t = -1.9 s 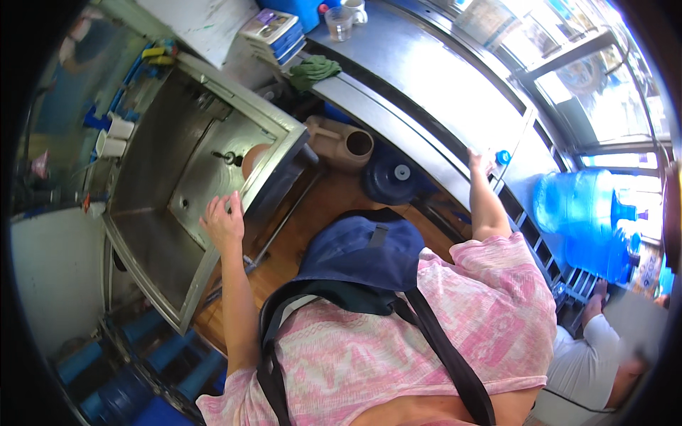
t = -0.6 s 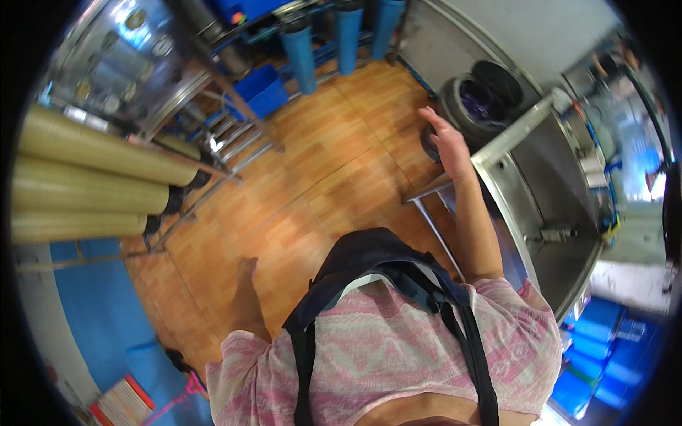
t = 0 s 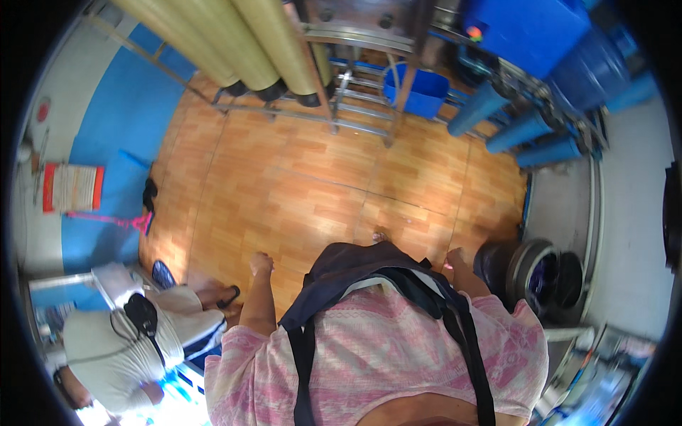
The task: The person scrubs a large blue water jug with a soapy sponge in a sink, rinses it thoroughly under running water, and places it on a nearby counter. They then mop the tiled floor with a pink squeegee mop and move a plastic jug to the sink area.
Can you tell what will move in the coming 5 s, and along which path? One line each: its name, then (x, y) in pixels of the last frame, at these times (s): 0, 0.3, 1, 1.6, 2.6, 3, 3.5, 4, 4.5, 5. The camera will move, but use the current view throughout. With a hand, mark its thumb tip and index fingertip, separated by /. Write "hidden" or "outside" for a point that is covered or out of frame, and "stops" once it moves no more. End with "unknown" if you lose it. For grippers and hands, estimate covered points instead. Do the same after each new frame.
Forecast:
pink squeegee mop: (115, 220) (115, 220) (115, 220) (115, 220) (115, 220) (115, 220) (115, 220) (121, 223) (137, 180) (184, 184)
left hand: (271, 255)/(266, 257) (264, 279)/(264, 287) (229, 263)/(230, 271) (213, 235)/(218, 243) (127, 208)/(127, 211) (101, 203)/(98, 204) (87, 212)/(87, 217) (97, 209)/(97, 212) (114, 181)/(117, 179) (141, 183)/(144, 175)
right hand: (444, 254)/(447, 258) (422, 201)/(426, 203) (312, 155)/(321, 147) (231, 130)/(236, 128) (115, 188)/(113, 191) (94, 194)/(93, 196) (96, 190)/(96, 190) (95, 201)/(96, 200) (92, 168)/(92, 176) (125, 179)/(125, 178)

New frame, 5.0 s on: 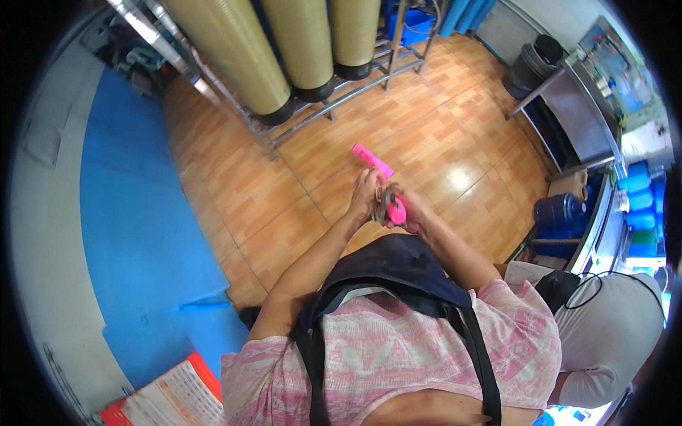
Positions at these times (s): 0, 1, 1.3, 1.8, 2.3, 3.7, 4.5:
pink squeegee mop: (382, 183) (414, 192) (439, 137) (459, 83) (415, 112) (474, 121) (409, 230)
left hand: (386, 192)/(382, 176) (286, 159)/(279, 156) (345, 118)/(341, 116) (374, 85)/(368, 83) (367, 90)/(367, 86) (372, 95)/(368, 93) (378, 108)/(379, 105)
right hand: (386, 186)/(375, 195) (399, 261)/(399, 267) (435, 162)/(434, 167) (457, 74)/(456, 75) (404, 120)/(409, 122) (474, 120)/(472, 122) (372, 261)/(368, 271)

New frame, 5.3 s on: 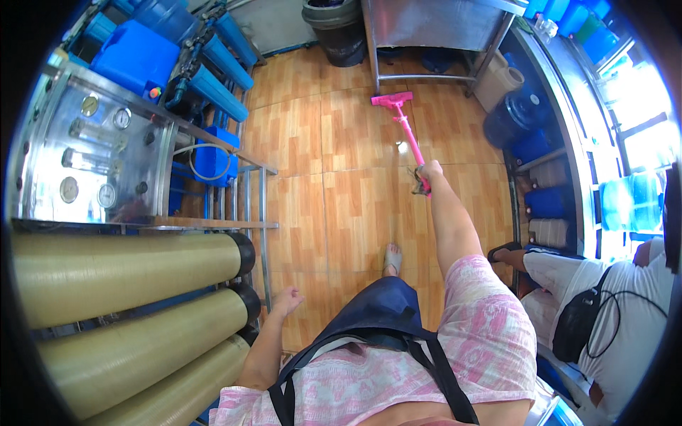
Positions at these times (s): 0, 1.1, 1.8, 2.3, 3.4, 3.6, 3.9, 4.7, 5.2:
pink squeegee mop: (409, 133) (455, 122) (491, 217) (429, 315) (336, 113) (312, 95) (285, 70) (275, 73) (356, 91)
left hand: (304, 296)/(297, 290) (325, 267)/(316, 261) (328, 247)/(323, 238) (299, 287)/(296, 277) (267, 250)/(263, 249) (269, 254)/(265, 256) (265, 224)/(261, 227) (288, 169)/(284, 178) (303, 117)/(298, 126)
right hand: (423, 173)/(425, 177) (469, 174)/(471, 178) (485, 300)/(490, 298) (414, 393)/(418, 394) (377, 157)/(382, 156) (345, 128)/(351, 128) (310, 91)/(315, 91) (320, 82)/(320, 80) (442, 93)/(447, 95)

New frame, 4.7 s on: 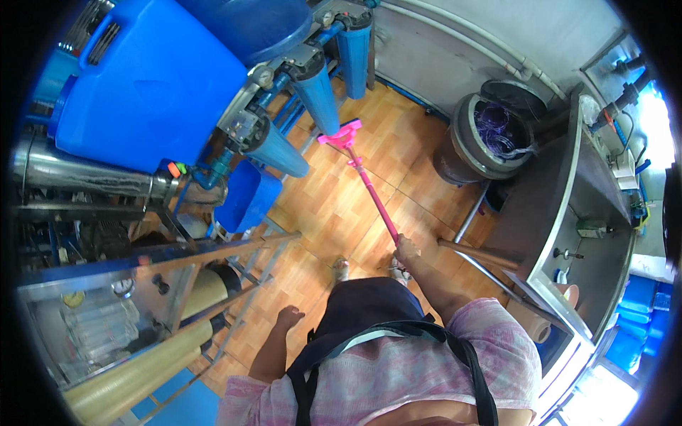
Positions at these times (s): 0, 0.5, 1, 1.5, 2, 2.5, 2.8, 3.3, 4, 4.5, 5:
pink squeegee mop: (364, 177) (422, 263) (391, 205) (355, 180) (401, 229) (424, 267) (426, 256) (388, 349) (387, 283) (377, 287) (347, 377)
left hand: (306, 315)/(298, 310) (349, 292)/(340, 286) (324, 314)/(316, 309) (308, 349)/(301, 345) (305, 306)/(299, 298) (294, 306)/(289, 298) (300, 302)/(296, 293) (294, 341)/(290, 333) (284, 342)/(283, 331) (256, 339)/(256, 328) (274, 318)/(274, 309)
right hand: (398, 248)/(400, 239) (469, 349)/(471, 348) (431, 279)/(433, 287) (370, 233)/(375, 234) (429, 314)/(433, 319) (417, 347)/(414, 356) (417, 315)/(416, 321) (387, 421)/(391, 420) (379, 347)/(385, 347) (373, 352)/(379, 344) outside

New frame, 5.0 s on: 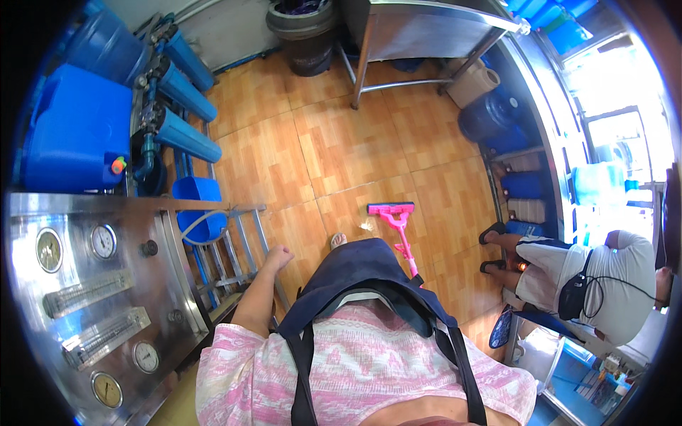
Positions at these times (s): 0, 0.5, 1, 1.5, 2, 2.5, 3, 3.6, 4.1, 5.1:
pink squeegee mop: (408, 250) (413, 156) (419, 114) (473, 212) (458, 290) (398, 211) (404, 261) (440, 354) (374, 326) (470, 376)
left hand: (293, 255)/(288, 252) (299, 254)/(292, 253) (351, 284)/(342, 282) (363, 268)/(355, 261) (330, 322)/(323, 320) (345, 312)/(337, 305) (343, 370)/(335, 367) (376, 379)/(368, 373) (343, 406)/(336, 402) (366, 377)/(360, 372)
right hand: (452, 348)/(459, 348) (435, 216)/(439, 225) (451, 160)/(453, 156) (484, 279)/(487, 278) (474, 367)/(477, 362) (427, 272)/(431, 267) (436, 327)/(436, 319) (474, 403)/(476, 401) (415, 375)/(416, 371) (489, 411)/(493, 410)

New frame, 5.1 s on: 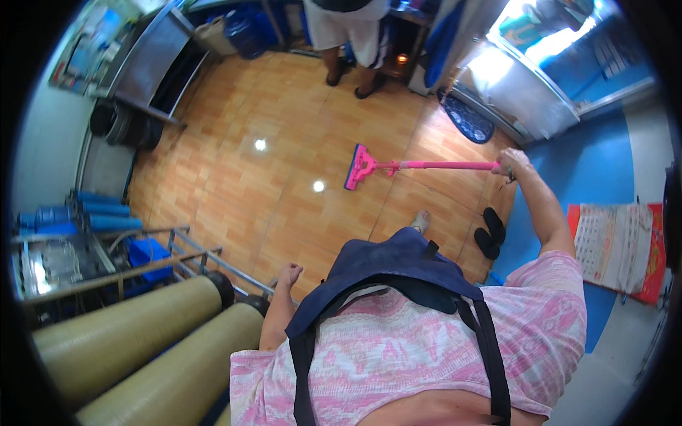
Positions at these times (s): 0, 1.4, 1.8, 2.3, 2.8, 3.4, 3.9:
pink squeegee mop: (416, 165) (565, 184) (580, 185) (576, 192) (576, 192) hidden hidden
left hand: (301, 267)/(298, 268) (454, 116)/(448, 115) (489, 119)/(484, 117) (512, 178)/(512, 172) (509, 255)/(511, 249) (471, 357)/(474, 353) (428, 402)/(429, 401)
right hand: (494, 172)/(502, 167) (600, 191)/(600, 189) (612, 180)/(613, 183) (555, 256)/(555, 258) (453, 340)/(453, 341) (373, 324)/(369, 318) (345, 403)/(341, 400)

